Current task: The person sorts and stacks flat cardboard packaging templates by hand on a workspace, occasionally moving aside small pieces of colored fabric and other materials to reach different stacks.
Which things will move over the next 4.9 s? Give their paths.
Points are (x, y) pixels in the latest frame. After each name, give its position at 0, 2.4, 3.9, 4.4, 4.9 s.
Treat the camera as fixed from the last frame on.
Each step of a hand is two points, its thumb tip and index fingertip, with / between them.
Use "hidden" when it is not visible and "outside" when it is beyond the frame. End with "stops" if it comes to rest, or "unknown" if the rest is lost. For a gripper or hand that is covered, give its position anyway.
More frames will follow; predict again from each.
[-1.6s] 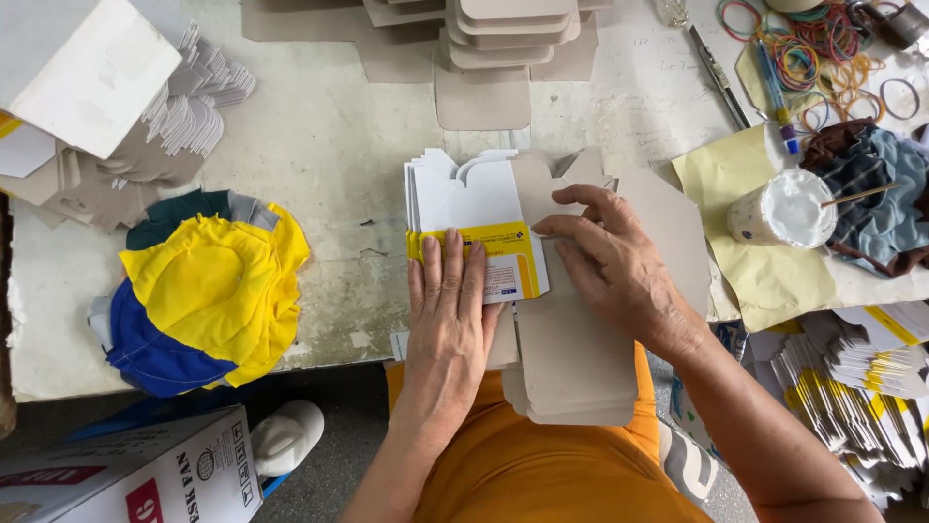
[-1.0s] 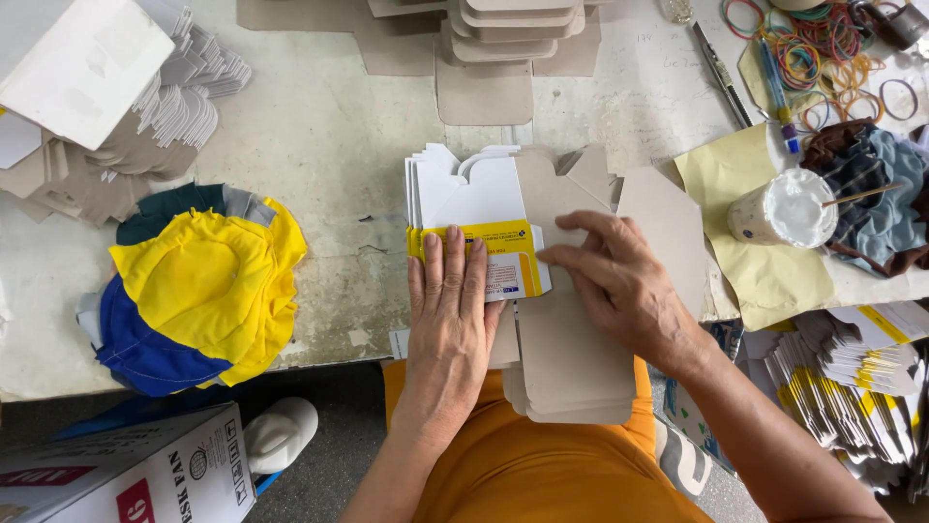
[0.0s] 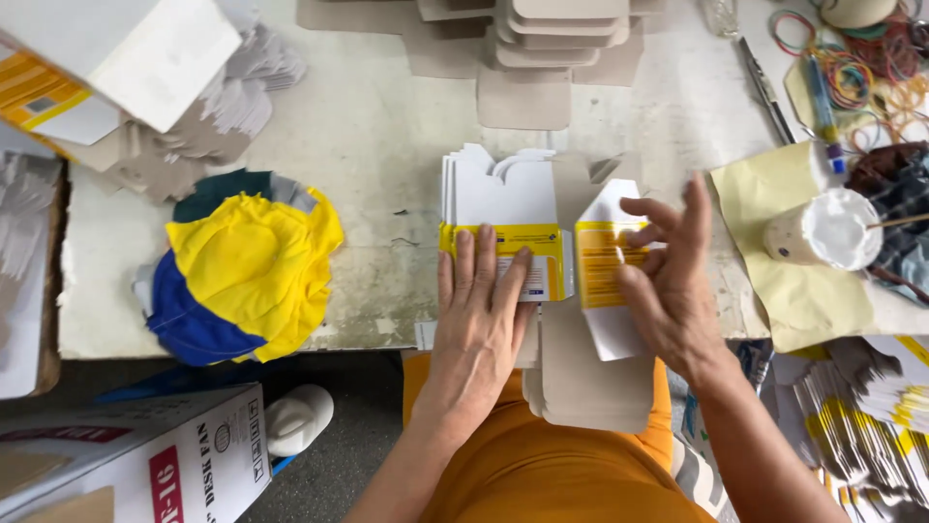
yellow-and-white cardboard box template: hidden outside (594, 265) stops
left hand: (531, 306)/(521, 252) (527, 298)/(561, 266) (536, 291)/(513, 234) stops
right hand: (625, 271)/(705, 176) outside (598, 270)/(664, 180) (602, 242)/(579, 219) (616, 304)/(580, 285)

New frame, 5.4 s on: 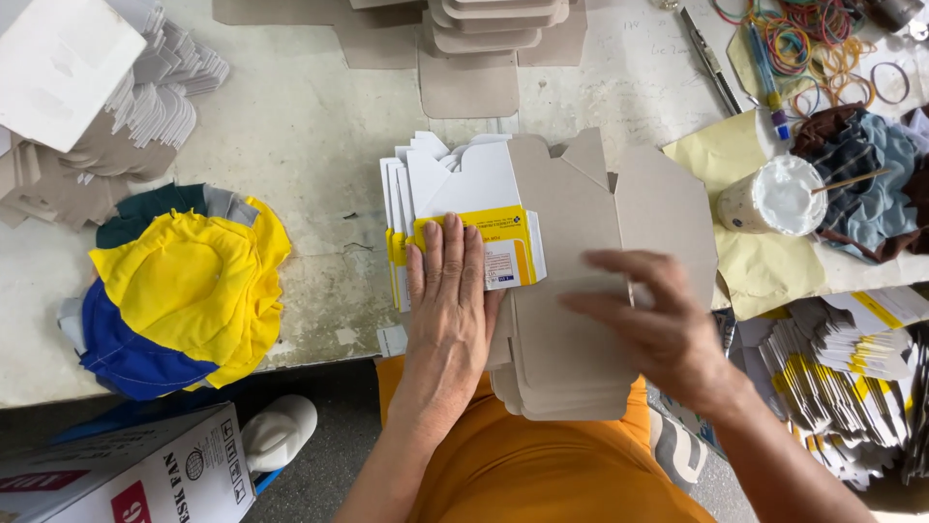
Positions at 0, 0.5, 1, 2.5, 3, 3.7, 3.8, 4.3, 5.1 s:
yellow-and-white cardboard box template: (555, 254) (550, 261) (535, 264) hidden hidden hidden hidden hidden hidden
yellow-and-white cardboard box template: hidden hidden outside (525, 270) (549, 271) (548, 264) (557, 266) (562, 272) (546, 268)
left hand: (503, 290)/(470, 232) (503, 297)/(486, 248) (499, 298)/(526, 258) (470, 344)/(463, 333) (490, 300)/(467, 238) (501, 300)/(475, 240) (502, 301)/(477, 240) (498, 316)/(476, 256) (512, 304)/(480, 247)
right hand: (607, 327)/(565, 307) (593, 294)/(701, 150) (554, 185)/(549, 65) (528, 297)/(550, 220) (564, 268)/(614, 189) (534, 289)/(570, 198) (547, 285)/(584, 196) (838, 232)/(780, 215) (554, 256)/(537, 242)

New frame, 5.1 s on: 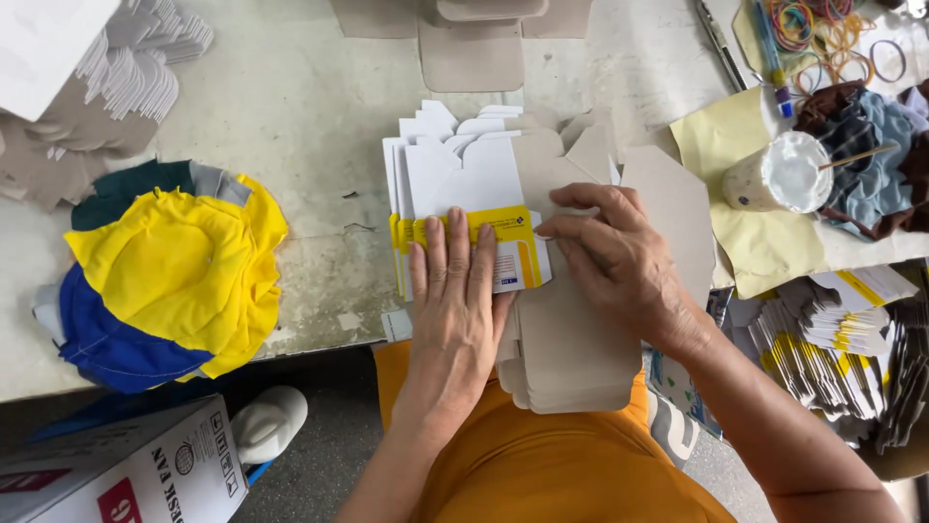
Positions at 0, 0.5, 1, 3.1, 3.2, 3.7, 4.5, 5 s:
yellow-and-white cardboard box template: (556, 254) (557, 254) (557, 259) (528, 265) (529, 262) hidden hidden hidden
yellow-and-white cardboard box template: hidden hidden hidden outside (468, 41) (505, 254) (551, 251) (551, 250)
left hand: (516, 291)/(484, 230) (517, 292)/(487, 232) (516, 293)/(484, 235) (511, 300)/(521, 259) (509, 295)/(516, 254) (468, 346)/(463, 351) (508, 287)/(475, 219) (508, 286)/(474, 219)
right hand: (562, 241)/(546, 226) (570, 226)/(546, 207) (586, 272)/(556, 265) outside (647, 151)/(623, 30) (533, 282)/(561, 197) (556, 223)/(537, 204) (569, 242)/(538, 224)

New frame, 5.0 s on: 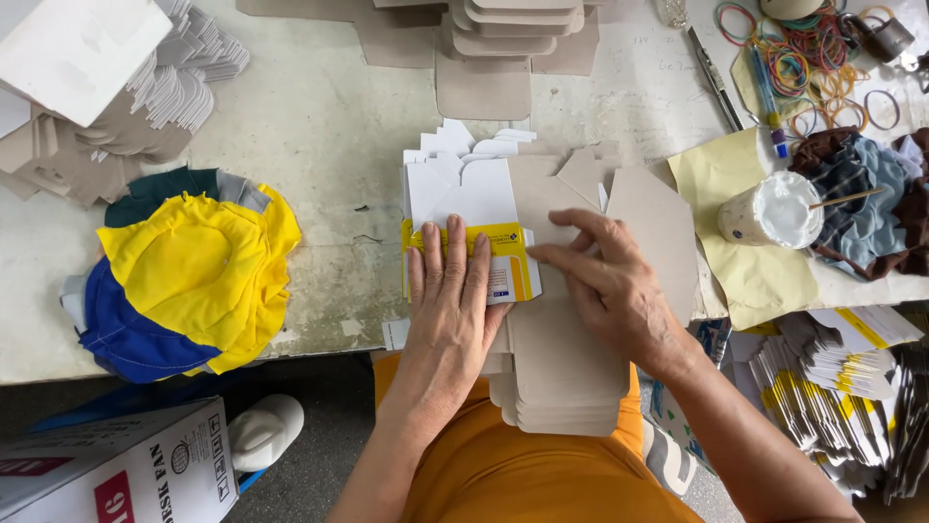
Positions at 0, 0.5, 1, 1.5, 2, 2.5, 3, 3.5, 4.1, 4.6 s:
yellow-and-white cardboard box template: (552, 273) (552, 272) (537, 274) (537, 282) (541, 276) (539, 274) (534, 276) (523, 275) hidden hidden
yellow-and-white cardboard box template: hidden hidden hidden outside outside outside outside outside (535, 243) (527, 264)
left hand: (510, 306)/(480, 241) (510, 306)/(478, 241) (508, 310)/(482, 240) (515, 317)/(525, 272) (517, 309)/(527, 258) (516, 308)/(500, 245) (488, 298)/(532, 255) (481, 286)/(523, 253) (487, 301)/(501, 281) (462, 339)/(457, 327)
right hand: (570, 266)/(540, 248) (710, 273)/(740, 219) (548, 276)/(590, 188) (534, 60)/outside (585, 269)/(615, 194) (561, 272)/(565, 210) (547, 266)/(547, 205) (521, 15)/outside (656, 359)/(606, 301) (541, 284)/(560, 214)

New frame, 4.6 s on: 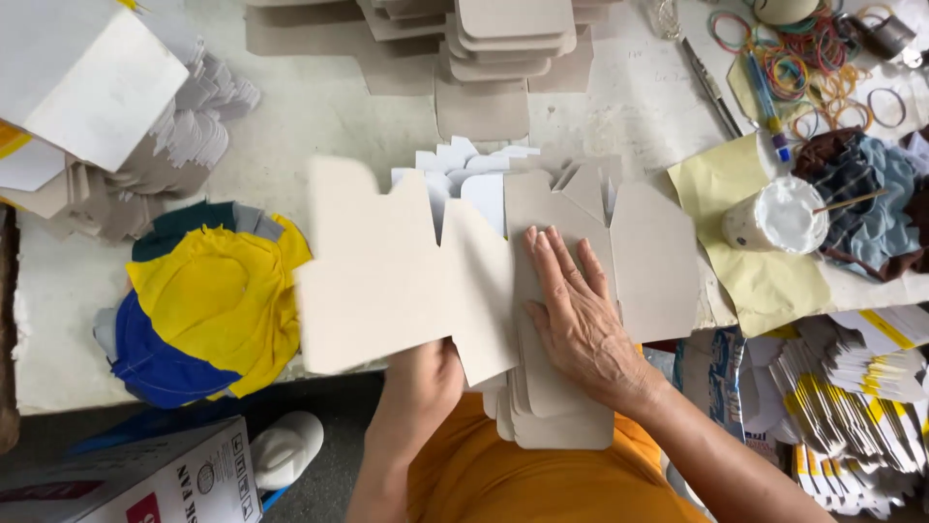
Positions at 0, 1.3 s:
yellow-and-white cardboard box template: (520, 283) (563, 295)
left hand: (461, 359)/(457, 347) (510, 335)/(495, 276)
right hand: (533, 304)/(543, 237) (800, 244)/(778, 218)

